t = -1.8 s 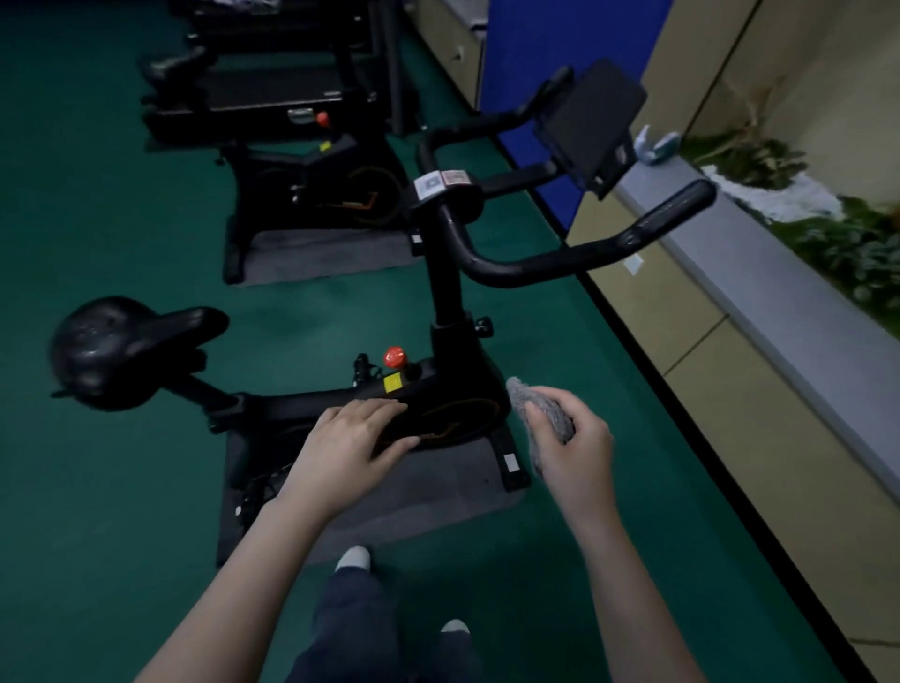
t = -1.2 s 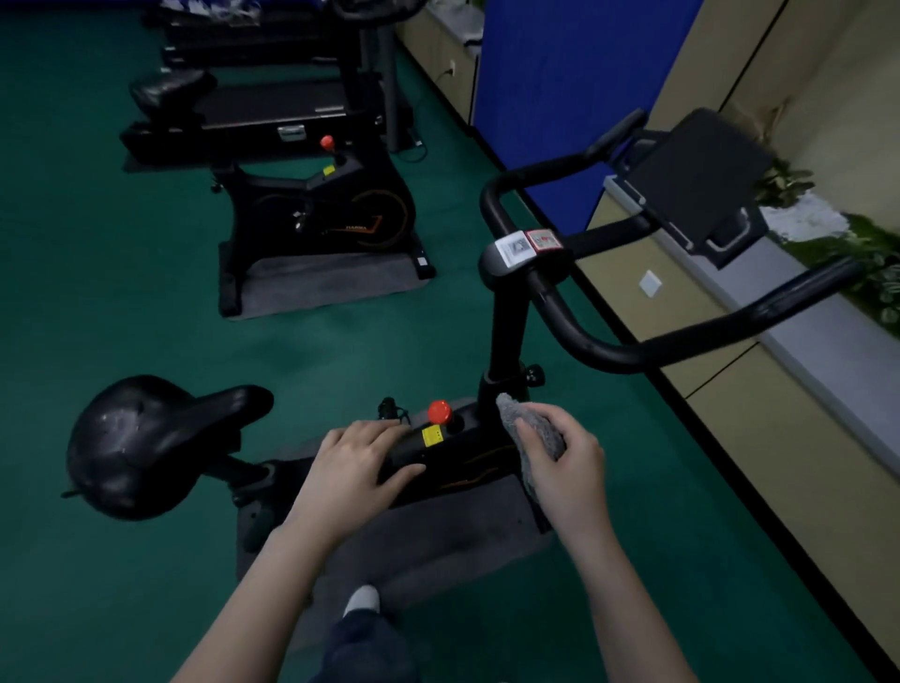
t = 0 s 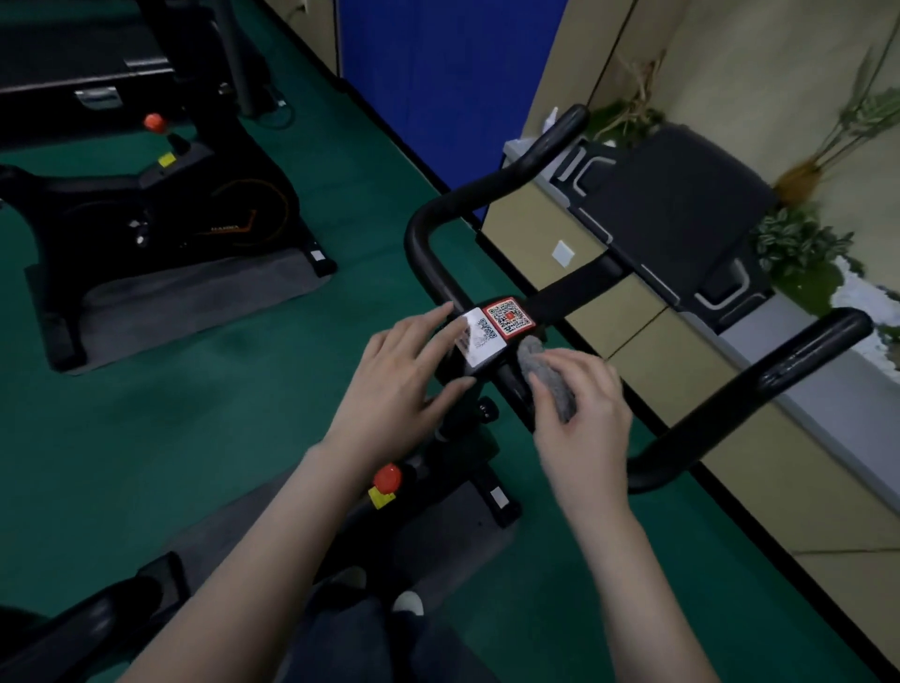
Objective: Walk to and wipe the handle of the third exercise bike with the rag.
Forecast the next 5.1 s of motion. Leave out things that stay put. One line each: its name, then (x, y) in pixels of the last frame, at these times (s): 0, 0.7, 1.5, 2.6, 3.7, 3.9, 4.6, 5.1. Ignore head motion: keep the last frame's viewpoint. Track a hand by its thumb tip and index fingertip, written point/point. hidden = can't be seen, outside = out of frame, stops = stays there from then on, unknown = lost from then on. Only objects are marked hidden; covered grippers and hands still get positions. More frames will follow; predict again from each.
gray rag: (546, 377) (550, 371) (558, 427) (467, 419) (484, 430) (491, 438) (509, 470) (595, 497)
left hand: (469, 377)/(460, 320) (501, 342)/(511, 308) (486, 335)/(514, 305) (485, 337)/(515, 307) (486, 337)/(513, 307) (487, 337)/(514, 308) (487, 340)/(515, 309) (530, 410)/(529, 379)
right hand: (536, 380)/(535, 358) (531, 356)/(526, 366) (541, 443)/(561, 401) (478, 392)/(484, 391) (493, 407)/(503, 403) (499, 417)/(511, 421) (528, 453)/(537, 469) (577, 466)/(607, 473)

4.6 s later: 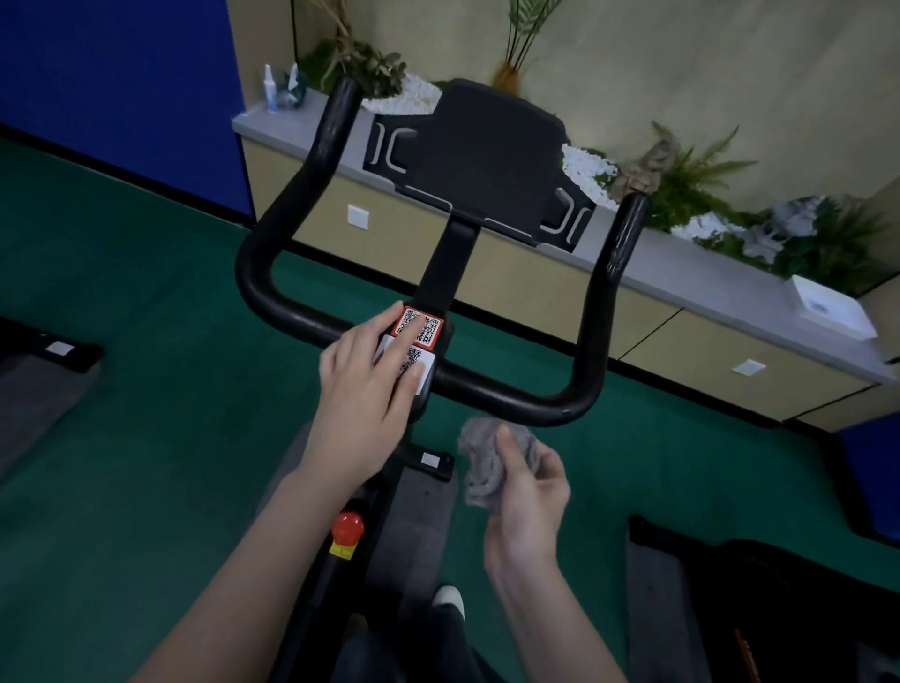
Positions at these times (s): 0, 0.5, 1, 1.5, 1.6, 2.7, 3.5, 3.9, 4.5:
gray rag: (492, 458) (576, 436) (534, 405) (528, 369) (545, 374) (598, 381) (615, 396) (600, 409) (570, 428)
left hand: (417, 362)/(418, 317) (486, 399)/(464, 372) (483, 399)/(466, 370) (483, 399)/(465, 370) (483, 399)/(465, 370) (484, 399)/(465, 370) (548, 409)/(535, 378) (553, 412)/(538, 392) (557, 410)/(541, 396)
right hand: (499, 433)/(512, 440) (548, 420)/(573, 412) (523, 421)/(530, 390) (513, 373)/(508, 379) (527, 379)/(522, 385) (593, 380)/(603, 370) (610, 401)/(623, 386) (590, 412)/(595, 396) (575, 408)/(567, 385)

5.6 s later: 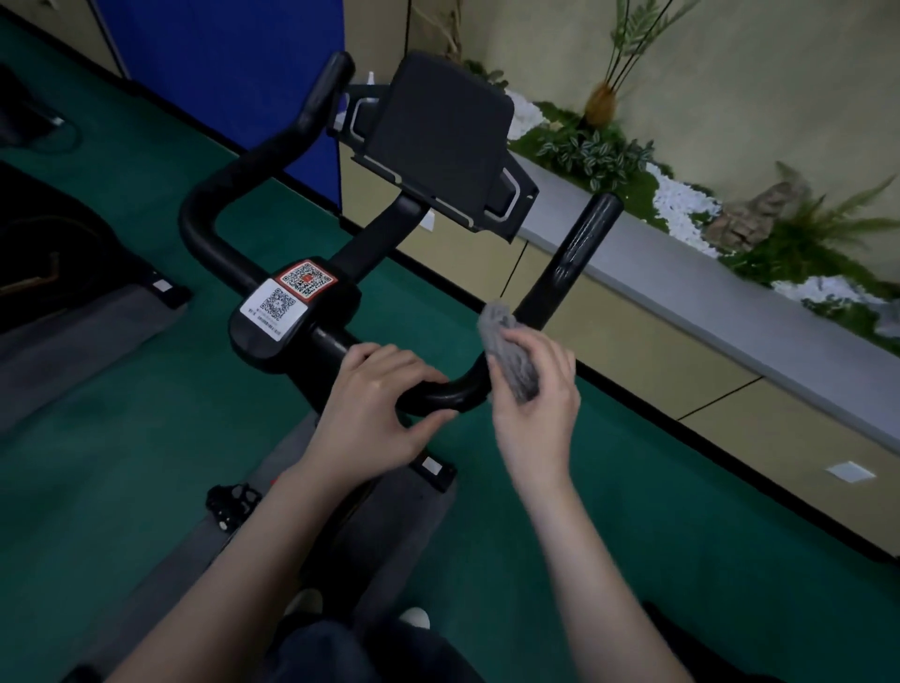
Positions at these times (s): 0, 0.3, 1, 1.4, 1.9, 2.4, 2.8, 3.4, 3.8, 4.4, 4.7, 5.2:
gray rag: (509, 352) (469, 351) (465, 338) (487, 316) (518, 340) (524, 351) (551, 383) (506, 400) (513, 395) (566, 324) (560, 317) (551, 282)
left hand: (458, 411)/(445, 388) (458, 412)/(444, 387) (456, 410)/(442, 390) (453, 408)/(441, 387) (452, 405)/(443, 388) (453, 405)/(443, 388) (471, 387)/(453, 366) (494, 381)/(480, 349) (495, 382)/(481, 352) (522, 354)/(505, 322) stops
right hand: (493, 363)/(498, 337) (461, 361)/(446, 357) (466, 360)/(456, 355) (492, 324)/(474, 326) (508, 363)/(509, 337) (519, 371)/(520, 343) (558, 379)/(570, 367) (497, 389)/(496, 350) (505, 375)/(500, 348) (558, 311)/(576, 295) (545, 325)/(557, 297) (553, 306)/(540, 283)

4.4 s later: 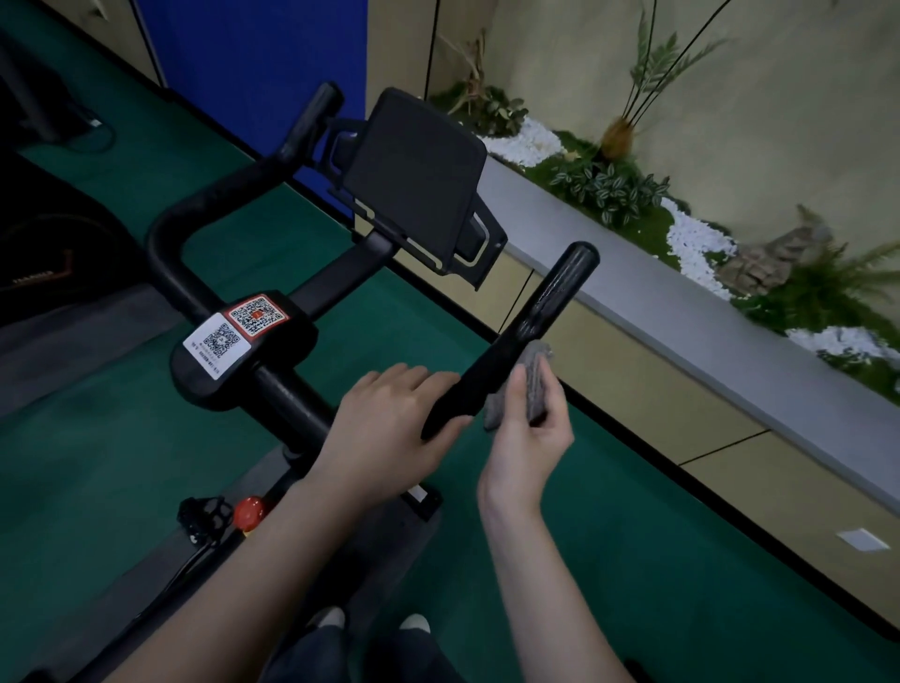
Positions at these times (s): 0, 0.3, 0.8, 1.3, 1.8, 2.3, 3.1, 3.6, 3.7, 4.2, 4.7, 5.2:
gray rag: (526, 383) (522, 374) (516, 336) (484, 342) (497, 318) (539, 310) (567, 329) (529, 380) (525, 384) (522, 383) (550, 353) (599, 288)
left hand: (473, 414)/(462, 376) (469, 413)/(461, 378) (469, 414)/(461, 379) (469, 414)/(460, 380) (471, 413)/(462, 379) (476, 411)/(466, 377) (525, 364)/(512, 316) stops
right hand: (518, 369)/(539, 353) (506, 381)/(520, 353) (517, 360)/(505, 336) (472, 342)/(459, 340) (499, 321)/(485, 323) (541, 334)/(533, 302) (560, 329)/(573, 311) (538, 346)/(532, 327) (532, 349)/(522, 330) (521, 351)/(513, 332) (554, 330)/(567, 308) (591, 279)/(608, 257)

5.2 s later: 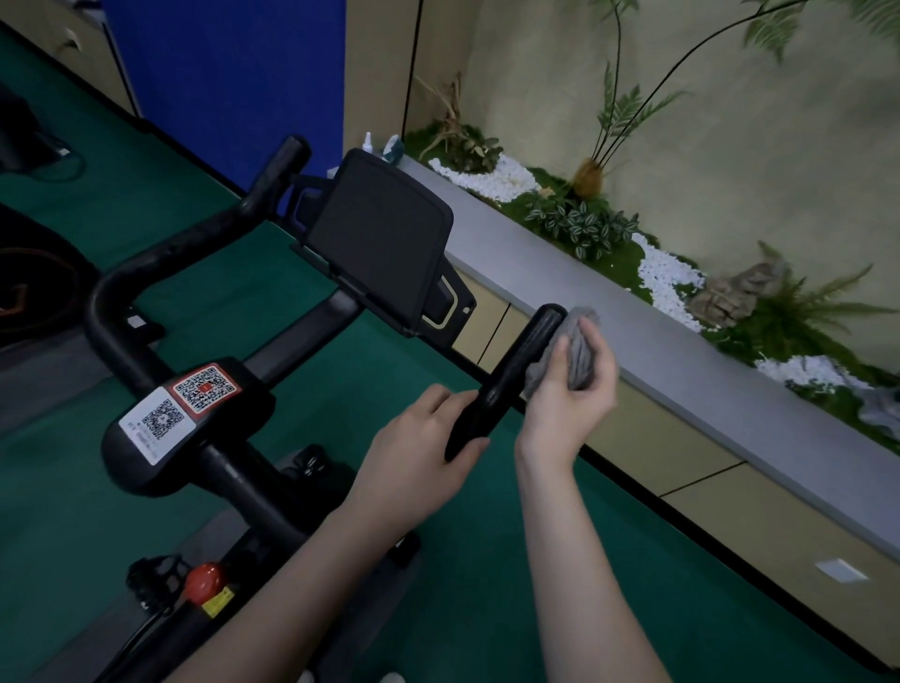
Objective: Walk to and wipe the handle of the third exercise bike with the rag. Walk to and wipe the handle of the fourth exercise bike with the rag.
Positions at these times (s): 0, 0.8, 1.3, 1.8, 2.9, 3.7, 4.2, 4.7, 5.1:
gray rag: (570, 352) (497, 363) (495, 357) (562, 326) (654, 565) outside (869, 589) (800, 442) (772, 370)
left hand: (488, 432)/(478, 385) (489, 432)/(477, 382) (490, 433)/(476, 382) (489, 433)/(476, 386) (574, 502)/(566, 447) outside/(740, 632) (744, 529)/(708, 481) (684, 420)/(650, 397) (702, 370)/(666, 354)
right hand: (561, 342)/(577, 321) (496, 364)/(477, 375) (494, 351)/(481, 360) (568, 303)/(563, 293) (676, 541)/(682, 531) outside (878, 568)/(882, 563) (803, 426)/(803, 421) (776, 351)/(768, 349)

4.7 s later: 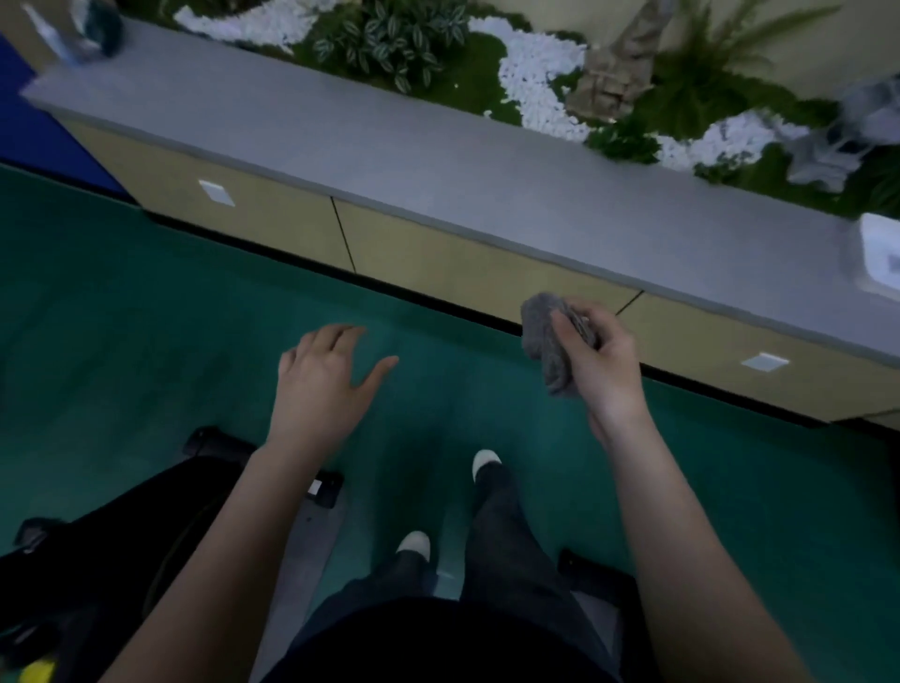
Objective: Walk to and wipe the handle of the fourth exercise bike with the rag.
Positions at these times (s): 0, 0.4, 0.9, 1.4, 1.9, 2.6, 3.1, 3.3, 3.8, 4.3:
gray rag: (553, 338) (542, 218) (357, 134) (184, 54) (38, 9) outside outside outside outside outside
left hand: (389, 361)/(357, 333) (423, 264)/(382, 251) (252, 226)/(214, 230) (127, 159)/(92, 174) (25, 106)/outside outside outside outside outside outside
right hand: (556, 311)/(554, 304) (542, 186)/(536, 185) (343, 109)/(339, 109) (162, 34)/(157, 29) (10, 1)/outside outside outside outside outside outside

